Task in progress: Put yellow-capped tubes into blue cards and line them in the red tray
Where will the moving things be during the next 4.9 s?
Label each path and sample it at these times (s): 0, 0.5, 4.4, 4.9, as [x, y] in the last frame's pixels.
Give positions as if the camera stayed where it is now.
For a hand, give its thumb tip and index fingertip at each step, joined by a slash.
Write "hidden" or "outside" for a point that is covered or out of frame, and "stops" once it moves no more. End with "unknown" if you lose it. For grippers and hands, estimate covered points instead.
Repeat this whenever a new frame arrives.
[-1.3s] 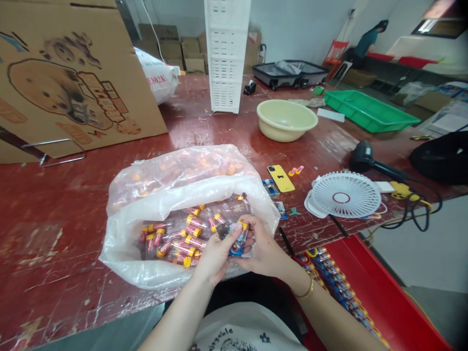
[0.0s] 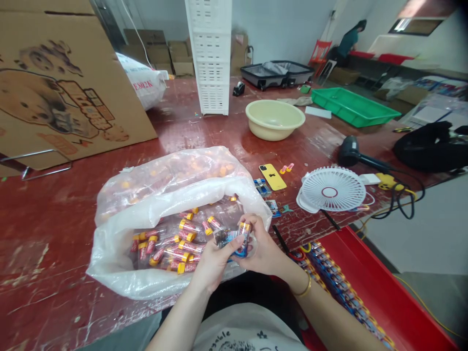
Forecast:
stack of blue printed cards: [225, 238] [225, 238] [254, 263] [238, 247]
yellow-capped tube with blue card: [243, 239] [243, 239] [296, 227] [261, 251]
left hand: [245, 237]/[244, 234] [244, 237]/[244, 235] [262, 255]/[261, 262] [257, 245]/[254, 253]
right hand: [235, 257]/[241, 225] [235, 259]/[241, 225] [305, 223]/[301, 225] [264, 253]/[256, 254]

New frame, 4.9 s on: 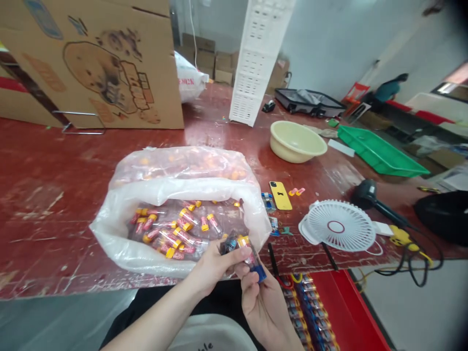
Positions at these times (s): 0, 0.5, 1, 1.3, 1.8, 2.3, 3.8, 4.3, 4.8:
stack of blue printed cards: [230, 247] [229, 250] [232, 256] [236, 257] [235, 256] [235, 255] hidden hidden [239, 244]
yellow-capped tube with blue card: [251, 257] [246, 270] [258, 264] [255, 266] [254, 265] [254, 265] [389, 243] [381, 237] [381, 248]
left hand: [250, 249]/[243, 258] [255, 262]/[249, 261] [250, 262]/[241, 269] [258, 262]/[246, 272] stops
right hand: [253, 260]/[245, 259] [243, 306]/[258, 250] [250, 296]/[273, 240] [247, 290]/[270, 243] [247, 280]/[267, 244] [246, 283]/[267, 244] [389, 243]/[394, 244] [385, 237]/[392, 238] [331, 264]/[340, 261]

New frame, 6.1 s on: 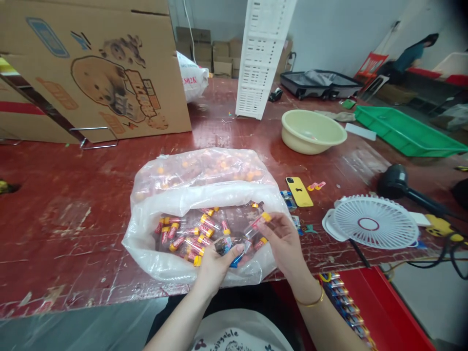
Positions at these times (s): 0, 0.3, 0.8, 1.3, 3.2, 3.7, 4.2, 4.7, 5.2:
stack of blue printed cards: [230, 251] [232, 248] [233, 249] [245, 242] hidden hidden [257, 275] [222, 255] [229, 249]
yellow-capped tube with blue card: [257, 224] [260, 228] [253, 234] [259, 246] outside outside hidden hidden hidden
left hand: [244, 245]/[241, 250] [248, 246]/[242, 245] [252, 246]/[251, 243] [261, 241]/[266, 240] unknown
right hand: [262, 225]/[269, 220] [263, 232]/[269, 225] [257, 229]/[262, 225] [247, 264]/[260, 233] outside outside [370, 310]/[372, 299] [248, 242]/[246, 239] [262, 231]/[258, 223]

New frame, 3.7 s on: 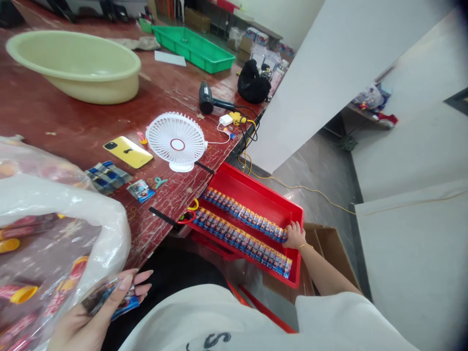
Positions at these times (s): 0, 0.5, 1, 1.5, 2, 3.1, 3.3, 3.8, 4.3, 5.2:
yellow-capped tube with blue card: hidden hidden [24, 291] outside outside outside outside outside outside outside
right hand: [283, 245]/[285, 228] [206, 217]/[205, 207] [28, 305]/[27, 302] outside outside outside outside outside outside outside

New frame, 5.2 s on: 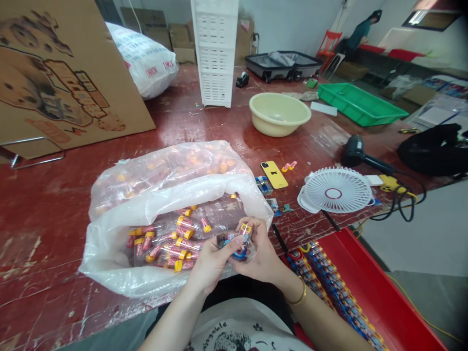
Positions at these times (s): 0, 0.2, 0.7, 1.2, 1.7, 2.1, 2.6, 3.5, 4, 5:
stack of blue printed cards: [226, 241] [233, 242] [244, 247] [230, 245] [200, 250] [209, 250] [209, 247] [222, 254] [223, 245] [223, 231]
yellow-capped tube with blue card: [243, 241] [250, 240] [319, 244] hidden hidden hidden hidden hidden hidden hidden
yellow-capped tube with blue card: hidden hidden hidden hidden hidden [241, 219] [228, 224] [228, 233] [232, 234] [238, 233]
left hand: [243, 238]/[243, 240] [251, 239]/[251, 239] [255, 243]/[251, 238] [241, 233]/[238, 230] [211, 239]/[209, 242] [217, 237]/[219, 241] [225, 244]/[222, 244] [231, 233]/[235, 235] [228, 224]/[234, 226] [240, 236]/[234, 225]
right hand: [233, 257]/[245, 229] [239, 259]/[253, 231] [312, 248]/[328, 244] [314, 241]/[326, 239] [241, 239]/[234, 234] [244, 220]/[239, 213] [229, 228]/[228, 219] [235, 223]/[236, 222] [227, 255]/[233, 219] [230, 252]/[235, 220]

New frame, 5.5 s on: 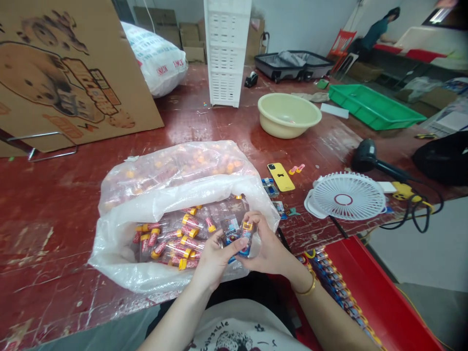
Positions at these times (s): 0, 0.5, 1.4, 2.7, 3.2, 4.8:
stack of blue printed cards: [231, 232] [237, 241] [213, 249] [210, 254] [216, 255] hidden
yellow-capped tube with blue card: [246, 238] [343, 266] hidden hidden hidden hidden
yellow-capped tube with blue card: hidden hidden hidden [229, 224] [226, 232] [239, 235]
left hand: [249, 240]/[243, 228] [247, 232]/[243, 232] [218, 245]/[219, 248] [222, 254]/[217, 249] [227, 253]/[223, 252] [236, 237]/[238, 241]
right hand: [240, 257]/[245, 225] [325, 259]/[351, 263] [243, 234]/[241, 230] [229, 227]/[228, 219] [231, 222]/[239, 225] [232, 253]/[237, 222]

